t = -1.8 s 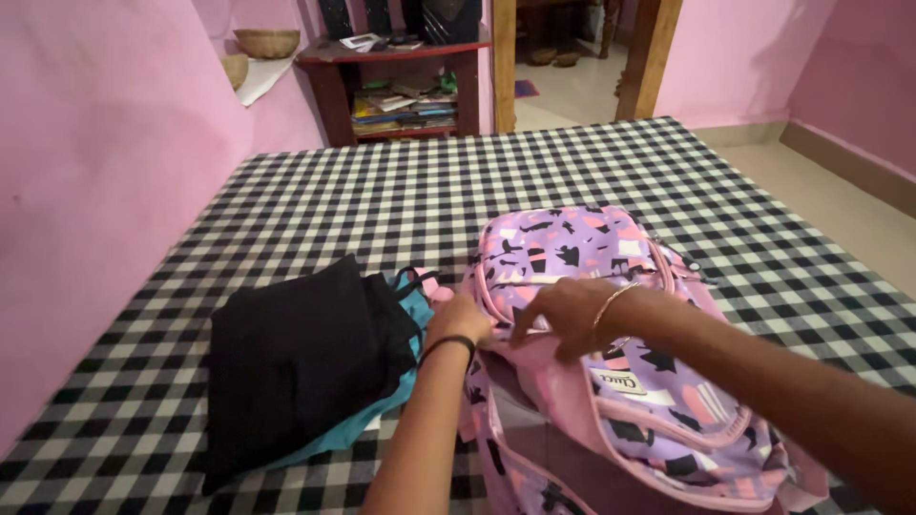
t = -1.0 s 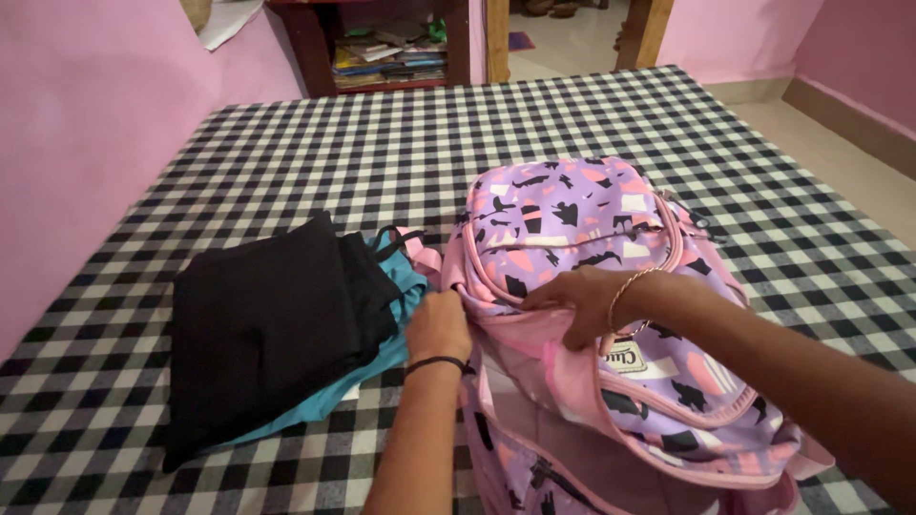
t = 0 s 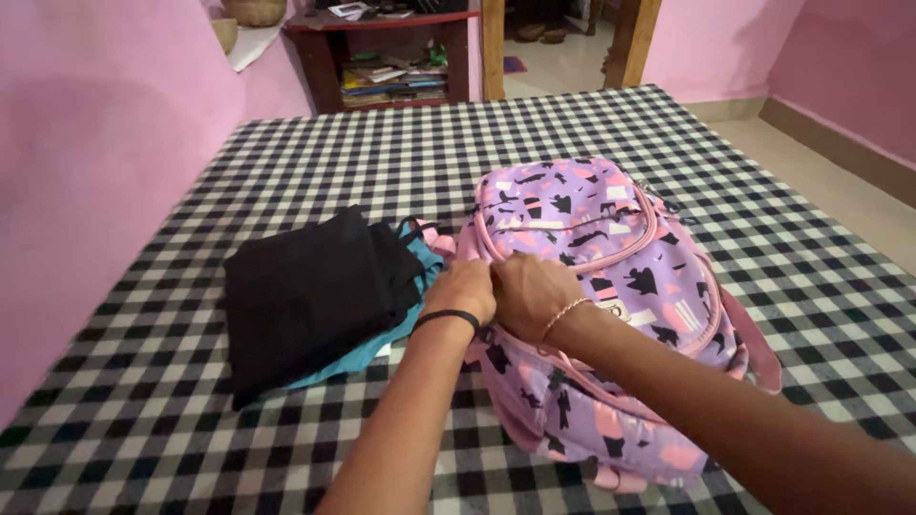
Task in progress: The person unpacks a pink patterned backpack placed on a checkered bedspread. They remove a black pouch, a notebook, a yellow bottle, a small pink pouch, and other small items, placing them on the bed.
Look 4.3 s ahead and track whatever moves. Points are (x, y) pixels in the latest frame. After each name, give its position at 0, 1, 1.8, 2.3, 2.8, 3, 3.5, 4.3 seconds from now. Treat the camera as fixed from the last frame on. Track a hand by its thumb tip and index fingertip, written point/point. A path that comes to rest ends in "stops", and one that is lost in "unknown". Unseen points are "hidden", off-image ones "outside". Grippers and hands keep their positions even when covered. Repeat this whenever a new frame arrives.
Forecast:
pink and purple patterned backpack: (601, 308) (594, 310) (594, 309) (581, 304) (575, 305) (579, 303) (571, 316) (557, 313)
left hand: (479, 294)/(479, 280) (487, 302)/(496, 296) (522, 320)/(535, 313) (499, 326)/(504, 321) (697, 386)/(686, 346) (691, 383)/(683, 361) (714, 371)/(677, 378) (690, 345)/(667, 346)
right hand: (498, 296)/(511, 293) (509, 331)/(533, 319) (603, 357)/(607, 365) (745, 379)/(738, 386) (728, 365)/(728, 359) (752, 352)/(738, 364) (707, 317)/(701, 325) (687, 318)/(690, 293)

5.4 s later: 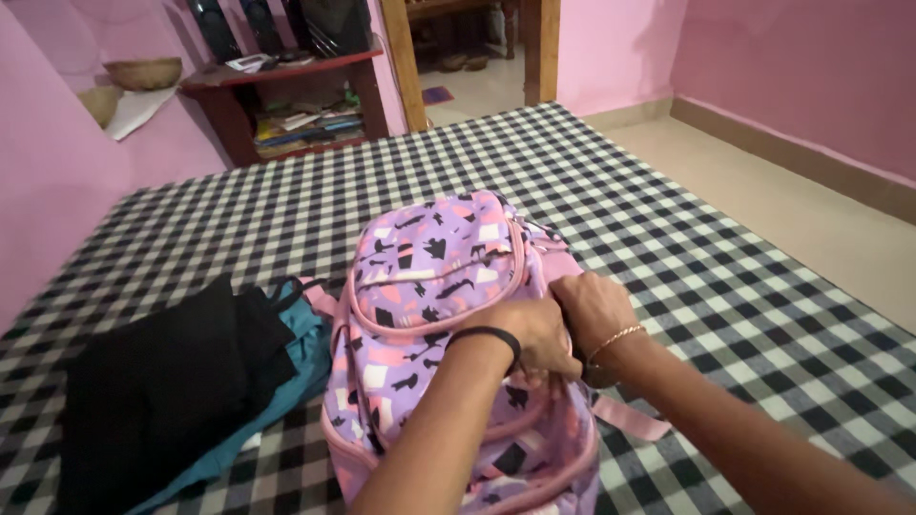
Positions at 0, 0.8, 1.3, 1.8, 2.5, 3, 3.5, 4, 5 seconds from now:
pink and purple patterned backpack: (458, 358) (471, 349) (477, 350) (478, 356) (475, 373) (474, 373) (477, 370) (475, 380) (480, 357)
left hand: (573, 380)/(551, 383) (481, 314)/(483, 288) (484, 328)/(484, 282) (490, 360)/(492, 315) (543, 357)/(529, 347) (531, 360)/(518, 351) (516, 377)/(495, 358) (398, 409)/(381, 401) (364, 296)/(367, 292)
right hand: (571, 336)/(564, 311) (532, 263)/(520, 250) (548, 258)/(554, 255) (585, 324)/(587, 319) (565, 379)/(577, 402) (559, 342)/(542, 336) (585, 308)/(578, 302) (469, 405)/(433, 370) (393, 340)/(390, 320)

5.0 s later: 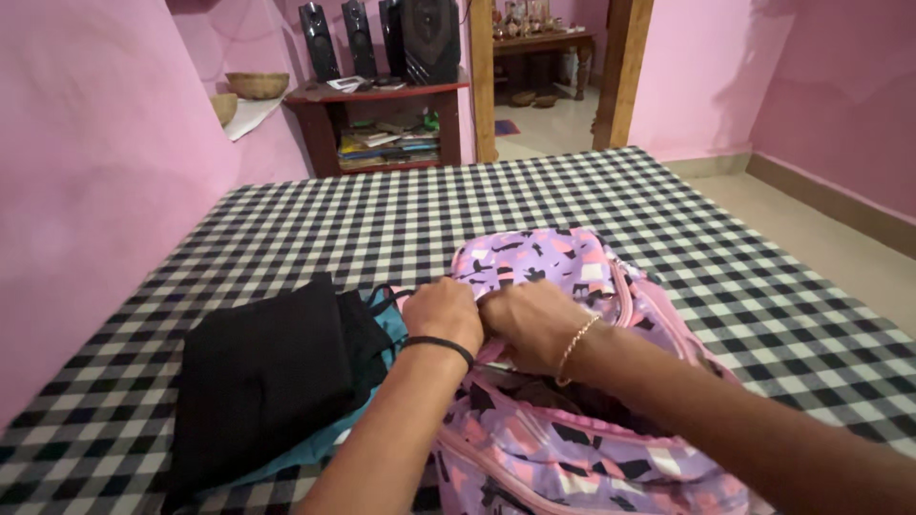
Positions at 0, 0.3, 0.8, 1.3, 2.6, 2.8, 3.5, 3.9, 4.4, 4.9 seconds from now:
pink and purple patterned backpack: (572, 386) (579, 383) (581, 359) (584, 361) (588, 394) (582, 393) (580, 394) (580, 390) (573, 394) (573, 394)
slim lilac spray bottle: hidden (644, 400) (644, 400) (644, 400) (510, 335) (425, 357) (407, 380) stops
black neckband earphones: hidden (603, 417) (603, 417) (603, 417) (603, 417) (603, 417) (576, 408) (565, 338) (496, 195) (216, 185)
left hand: (457, 310)/(458, 306) (448, 301)/(448, 305) (458, 269)/(457, 277) (537, 297)/(519, 242) (553, 243)/(556, 301) (474, 309)/(475, 333) (515, 308)/(505, 300) (537, 354)/(555, 335) (481, 200)/(487, 228) (201, 179)/(183, 180)
right hand: (493, 355)/(492, 336) (510, 347)/(493, 342) (581, 339)/(579, 331) (598, 278)/(593, 266) (548, 281)/(546, 290) (569, 341)/(561, 316) (609, 434)/(596, 408) (610, 326)/(603, 337) (656, 135)/(625, 175) (493, 239)/(501, 245)

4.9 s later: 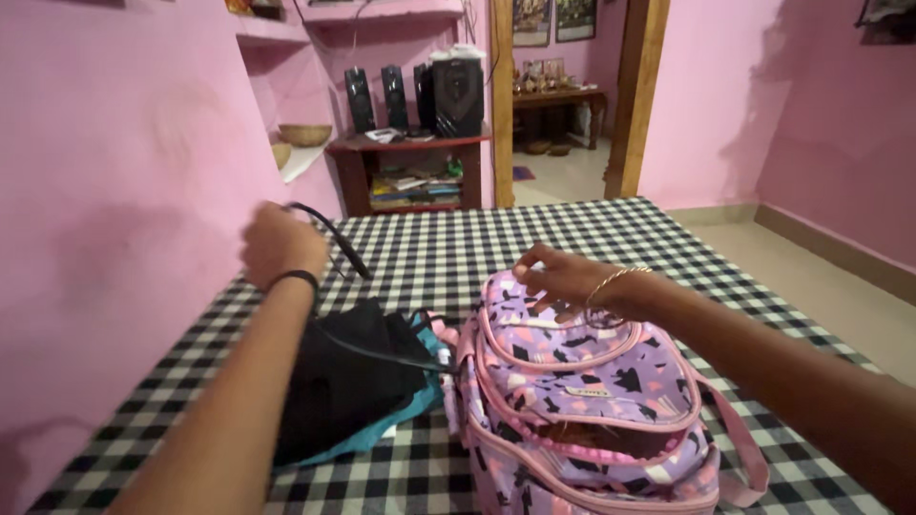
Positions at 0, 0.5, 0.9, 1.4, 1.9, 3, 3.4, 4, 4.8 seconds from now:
black neckband earphones: (308, 222) (278, 199) (265, 205) (320, 255) (406, 267) (372, 386) (359, 432) stops
orange and white charger with cable: (584, 436) (584, 436) (584, 436) (584, 436) (584, 436) (584, 436) (584, 436) (584, 436) (568, 358)
left hand: (294, 217)/(278, 216) (258, 202)/(256, 177) (259, 211)/(258, 183) (286, 215)/(292, 213) (380, 207)/(393, 244) (345, 343)/(321, 326) (371, 328)/(341, 318) (531, 371)/(521, 363) (588, 412)/(583, 376)
right hand: (517, 270)/(522, 276) (453, 381)/(452, 332) (379, 419)/(395, 380) (381, 344)/(395, 358) (451, 242)/(449, 239) (436, 360)/(410, 295) (551, 464)/(504, 386) (584, 355)/(565, 348) (624, 408)/(609, 393)

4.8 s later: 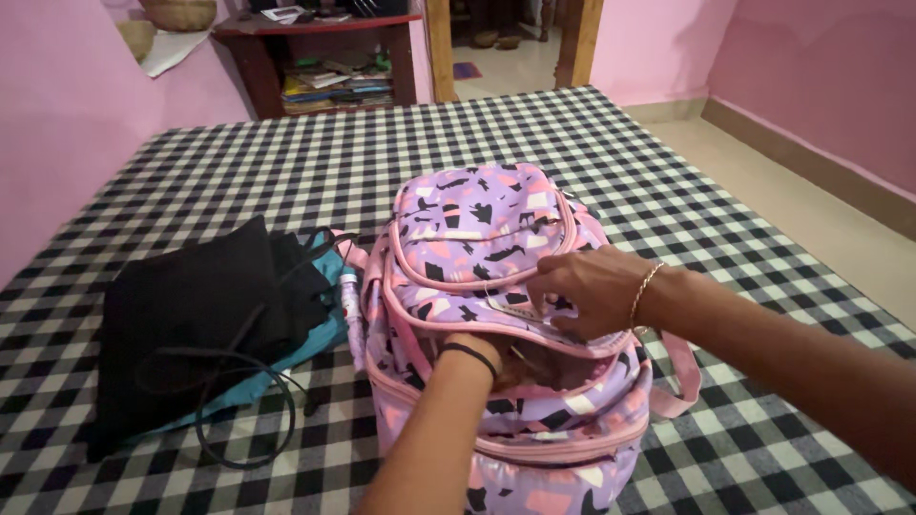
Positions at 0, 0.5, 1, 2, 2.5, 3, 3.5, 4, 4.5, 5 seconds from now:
orange and white charger with cable: (480, 285) (464, 210) (246, 240) (205, 338) stops
thin metal tongue cleaner: hidden (475, 328) (475, 328) (475, 328) (475, 328) (475, 328) (464, 342) (504, 296) (253, 259) (249, 288)
left hand: (523, 329)/(519, 290) (484, 244)/(486, 233) (273, 190)/(259, 194) (470, 336)/(466, 260) (514, 369)/(505, 290) (450, 188)/(466, 166) (448, 216)/(455, 217) (504, 263)/(493, 224) (284, 275)/(286, 278) (290, 298)/(249, 267)
right hand: (558, 325)/(542, 309) (490, 142)/(479, 200) (371, 169)/(371, 217) (557, 316)/(543, 299) (554, 319)/(536, 294) (534, 338)/(527, 314) (554, 347)/(534, 308) (532, 223)/(516, 225) (492, 369)/(445, 263) (483, 345)/(480, 331)

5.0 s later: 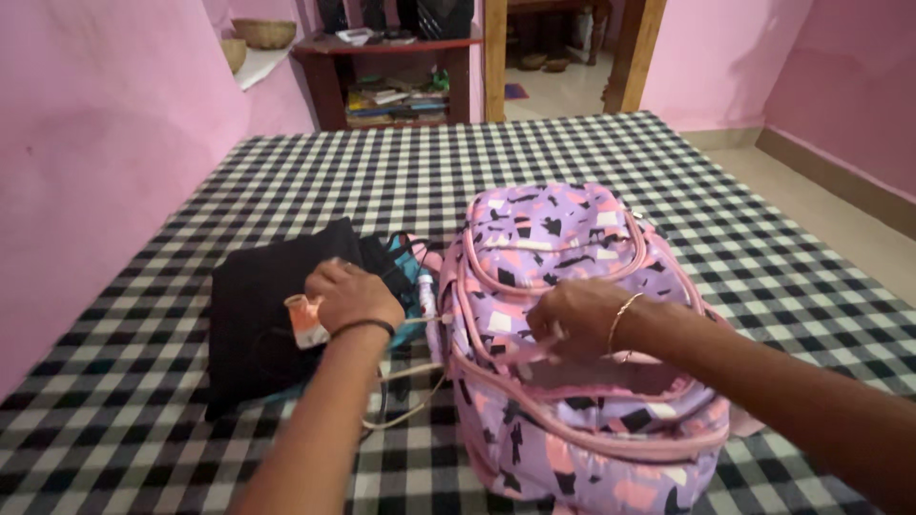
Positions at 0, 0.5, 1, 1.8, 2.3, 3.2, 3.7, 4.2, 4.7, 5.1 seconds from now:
pink and purple patterned backpack: (580, 340) (579, 345) (582, 348) (578, 337) (582, 334) (568, 340) (571, 336) (576, 325) (567, 332) (567, 327)
thin metal tongue cleaner: (346, 278) (344, 306) stops
blue toothbrush: (580, 348) (580, 348) (580, 348) (580, 348) (580, 348) (554, 378) (480, 360) (398, 341) stops
small yellow bottle with purple cap: (625, 333) (625, 333) (625, 333) (625, 333) (625, 333) (625, 333) (625, 333) (625, 333) (606, 336) (592, 338)
left hand: (370, 293)/(337, 262) (521, 331)/(520, 315) (507, 337)/(497, 324) (371, 273)/(325, 254) (542, 306)/(519, 285) (544, 343)/(537, 344) (377, 273)/(378, 261) (571, 336)/(558, 342) (618, 329)/(602, 324) (578, 344)/(566, 344)
right hand: (553, 349)/(549, 336) (591, 199)/(597, 194) (621, 241)/(618, 221) (601, 231)/(595, 220) (591, 214)/(582, 203) (626, 347)/(572, 286) (626, 302)/(582, 275) (606, 216)/(593, 199) (624, 249)/(611, 231) (634, 259)/(613, 240)

